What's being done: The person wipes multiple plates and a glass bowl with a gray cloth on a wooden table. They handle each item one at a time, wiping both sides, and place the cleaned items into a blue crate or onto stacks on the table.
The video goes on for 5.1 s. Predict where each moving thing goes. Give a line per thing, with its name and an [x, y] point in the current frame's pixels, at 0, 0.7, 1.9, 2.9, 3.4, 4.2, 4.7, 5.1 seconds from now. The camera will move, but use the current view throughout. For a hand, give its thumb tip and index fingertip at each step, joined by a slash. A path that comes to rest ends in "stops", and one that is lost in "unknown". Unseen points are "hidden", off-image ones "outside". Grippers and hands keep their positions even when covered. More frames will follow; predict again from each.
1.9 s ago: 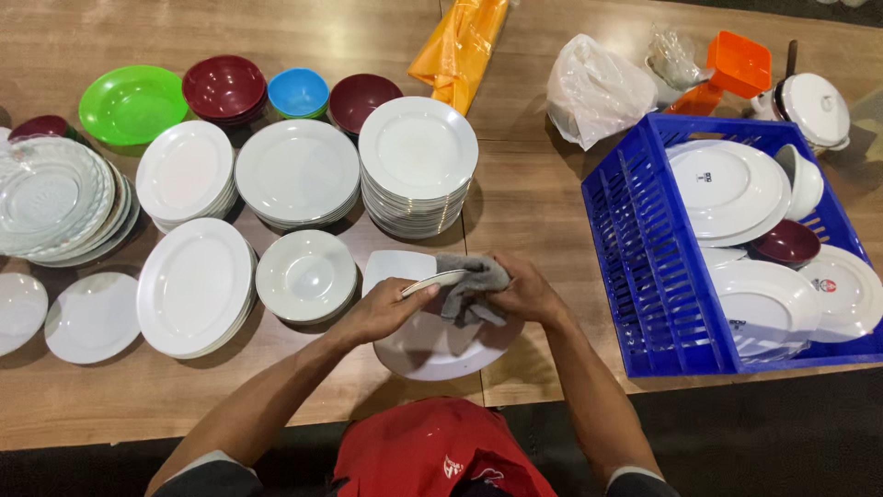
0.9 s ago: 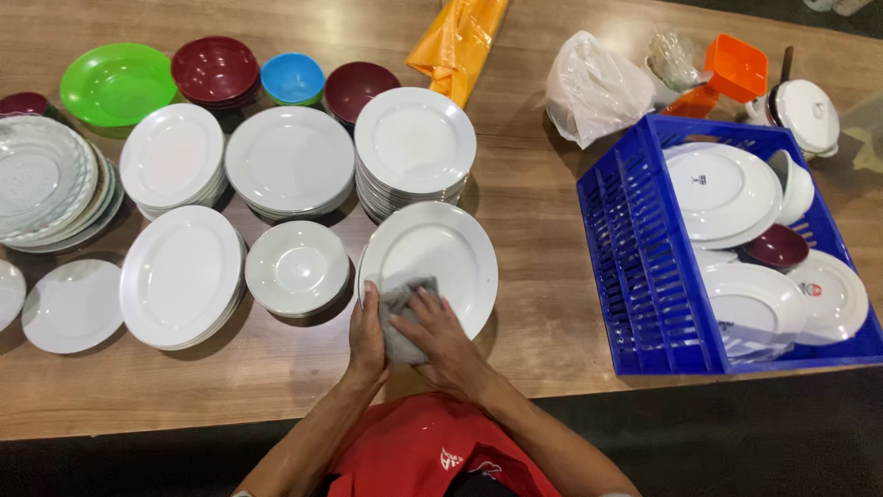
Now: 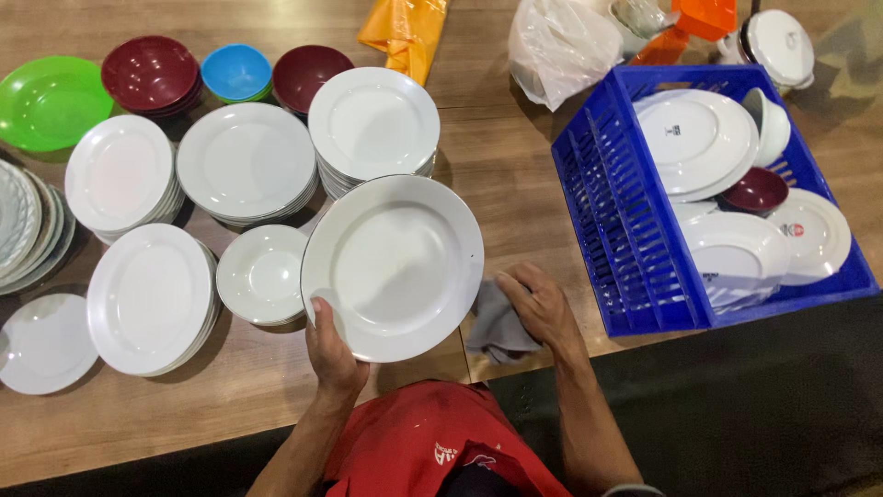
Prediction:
gray cloth: [499, 323] [504, 277] [479, 293] [504, 288] [672, 278] [805, 264] [791, 263] [835, 252]
round white plate: [392, 268] [391, 280] [351, 169] [366, 127] [399, 114] stops
round white plate with black logo: [688, 139] [688, 139] [688, 139] [688, 139] [688, 139] [719, 132] [712, 117] [730, 74]
left hand: [313, 302]/[343, 277] [324, 315]/[355, 291] [291, 176]/[306, 167] [346, 161]/[302, 158] [581, 216]/[591, 184] [713, 186]/[731, 145] [732, 131]/[740, 100] [752, 91]/[733, 64]
right hand: [504, 277]/[500, 278] [520, 246]/[527, 236] [477, 299]/[486, 273] [507, 296]/[518, 267] [674, 293]/[689, 272] [810, 280]/[819, 252] [800, 283]/[806, 254] [847, 276]/[868, 253]

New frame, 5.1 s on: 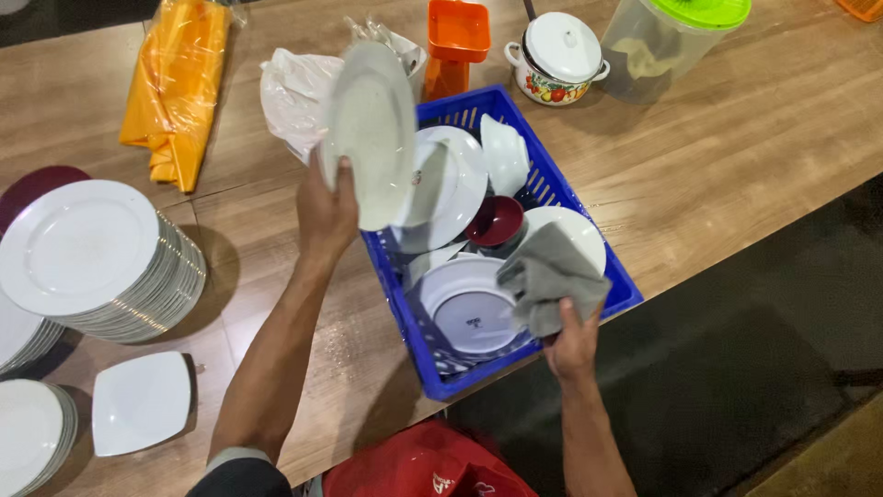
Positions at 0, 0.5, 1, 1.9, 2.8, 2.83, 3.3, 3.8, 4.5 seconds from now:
gray cloth: [552, 279] [348, 345] [414, 485] outside outside outside outside outside outside
round white plate with black logo: [370, 135] [404, 309] [390, 428] outside outside outside outside outside outside
left hand: [351, 161]/[338, 135] [308, 328]/[355, 312] [316, 436]/[357, 424] outside outside outside outside outside outside/[343, 486]
right hand: [561, 304]/[584, 271] [307, 416]/[335, 341] outside/[409, 476] outside outside outside outside outside outside

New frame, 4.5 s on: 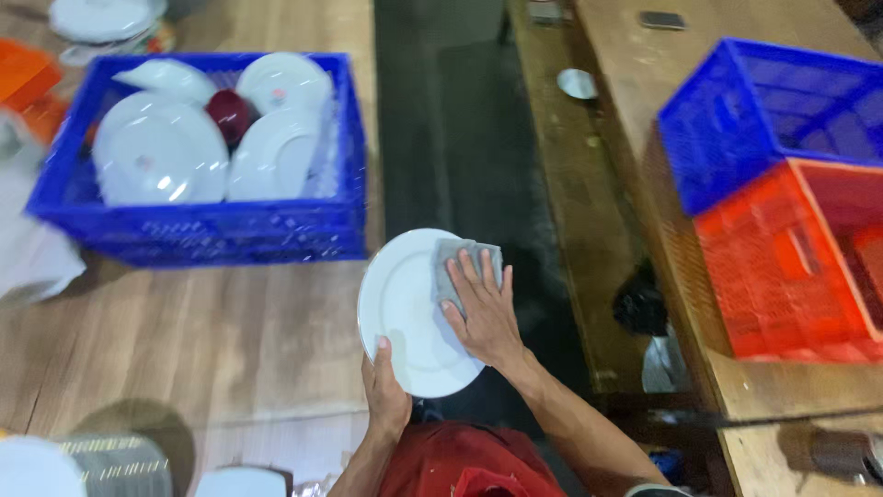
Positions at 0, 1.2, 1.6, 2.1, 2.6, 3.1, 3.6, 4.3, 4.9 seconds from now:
gray cloth: [465, 272] [335, 368] [245, 396] [179, 391] [185, 384] [204, 490] outside outside outside
round white plate with black logo: [425, 312] [245, 413] [226, 435] [186, 444] [207, 429] [205, 463] outside outside outside
left hand: [382, 337]/[394, 314] outside/[182, 483] outside/[156, 449] [205, 490]/[192, 442] [238, 451]/[204, 422] outside/[215, 462] outside outside outside
right hand: [447, 308]/[453, 262] [305, 372]/[290, 354] [309, 408]/[244, 409] [186, 398]/[137, 398] [188, 394]/[138, 384] [268, 491]/outside outside outside outside

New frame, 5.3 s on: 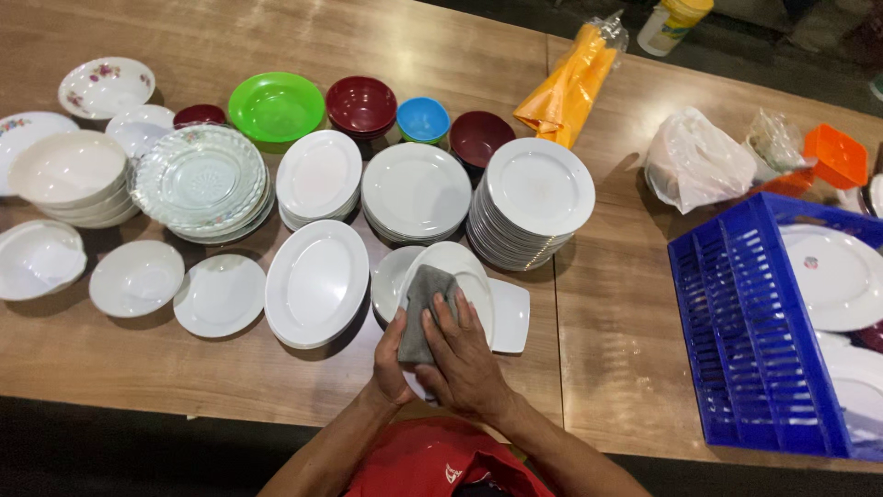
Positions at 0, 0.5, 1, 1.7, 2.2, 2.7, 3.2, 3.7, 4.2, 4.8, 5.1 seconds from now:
gray cloth: [426, 315] [443, 326] [435, 331] [499, 307] [479, 313] [516, 324] [473, 279] [459, 260] [455, 321] [481, 327] [484, 333]
round white plate with black logo: [448, 311] [430, 300] [446, 304] [442, 308] [447, 264] [452, 312] [461, 301] [469, 342] [431, 342] [433, 315] [450, 297]
left hand: [402, 312]/[440, 299] [400, 324]/[434, 296] [398, 302]/[450, 298] [396, 333]/[424, 296] [461, 290]/[442, 254] [401, 301]/[425, 292] [401, 297]/[439, 292] [433, 336]/[438, 323] [408, 320]/[434, 303] [399, 293]/[404, 284] [405, 296]/[402, 275]
right hand: [421, 366]/[431, 311] [441, 358]/[445, 313] [430, 377]/[431, 341] [506, 316]/[508, 272] [467, 327]/[487, 285] [517, 300]/[522, 284] [430, 312]/[423, 290] [452, 283]/[441, 239] [454, 320]/[450, 297] [495, 309]/[482, 297] [493, 316]/[494, 303]

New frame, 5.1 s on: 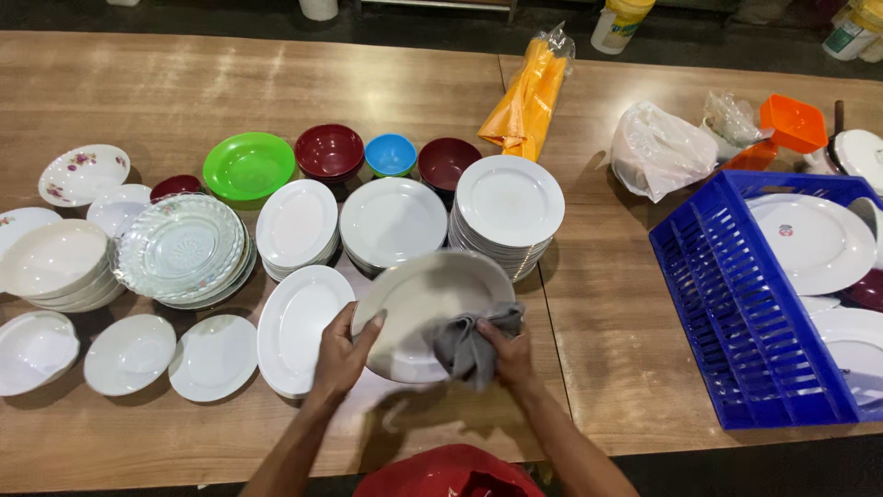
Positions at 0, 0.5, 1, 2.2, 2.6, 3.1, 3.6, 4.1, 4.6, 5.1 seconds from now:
gray cloth: [473, 345] [489, 325] [473, 348] [511, 306] [458, 358] [454, 299] [440, 296] [417, 350] [468, 348] [545, 342]
round white plate with black logo: [432, 315] [441, 356] [434, 316] [438, 318] [410, 331] [415, 340] [428, 361] [439, 344] [414, 326] [477, 311]
left hand: [384, 321]/[380, 301] [409, 340]/[414, 337] [380, 325]/[381, 318] [368, 322]/[392, 333] [349, 294]/[391, 286] [362, 348]/[403, 310] [379, 367]/[420, 327] [378, 349]/[428, 335] [368, 322]/[396, 289] [417, 322]/[411, 313]
right hand: [478, 327]/[479, 314] [485, 322]/[483, 303] [475, 324]/[468, 316] [506, 313]/[495, 299] [447, 387]/[452, 357] [444, 336]/[444, 294] [422, 340]/[417, 304] [395, 403]/[388, 354] [447, 385]/[460, 336] [532, 322]/[526, 311]

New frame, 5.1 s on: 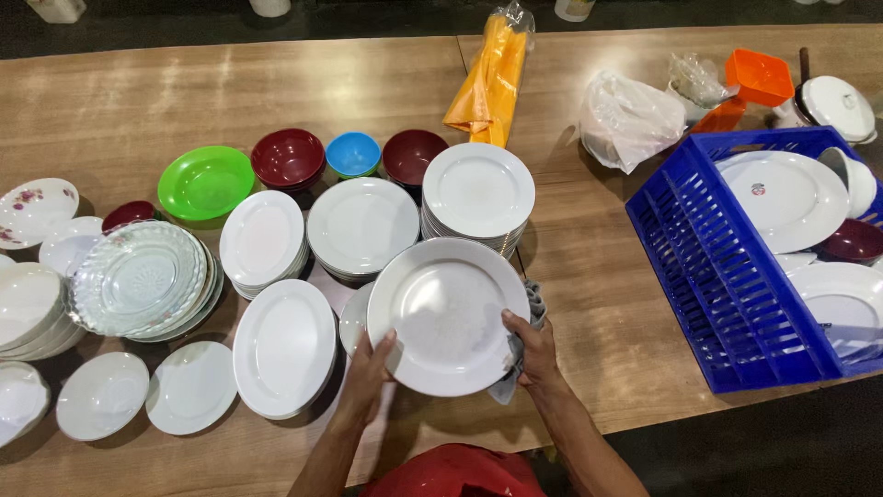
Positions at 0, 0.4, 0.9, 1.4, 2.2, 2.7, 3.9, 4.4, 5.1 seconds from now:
gray cloth: [521, 338] [568, 291] [606, 285] [608, 292] [652, 343] outside outside [765, 301] [662, 294]
round white plate with black logo: [447, 316] [447, 302] [474, 244] [476, 216] [488, 182] stops
oval white plate with black logo: [840, 306] [840, 306] [840, 306] [840, 306] [840, 306] [840, 306] [878, 268] [737, 277] [615, 318]
left hand: [389, 333]/[384, 322] [415, 326]/[417, 313] [464, 267]/[433, 258] [474, 247]/[451, 237] [540, 256]/[506, 220] [825, 287]/[826, 259] outside/[871, 238] [704, 267]/[702, 272] [583, 313]/[600, 328]
right hand: [507, 320]/[501, 308] [570, 269]/[572, 257] [614, 270]/[612, 257] [652, 266]/[614, 261] [707, 329]/[649, 315] outside outside [738, 337]/[755, 290] [637, 312]/[632, 283]

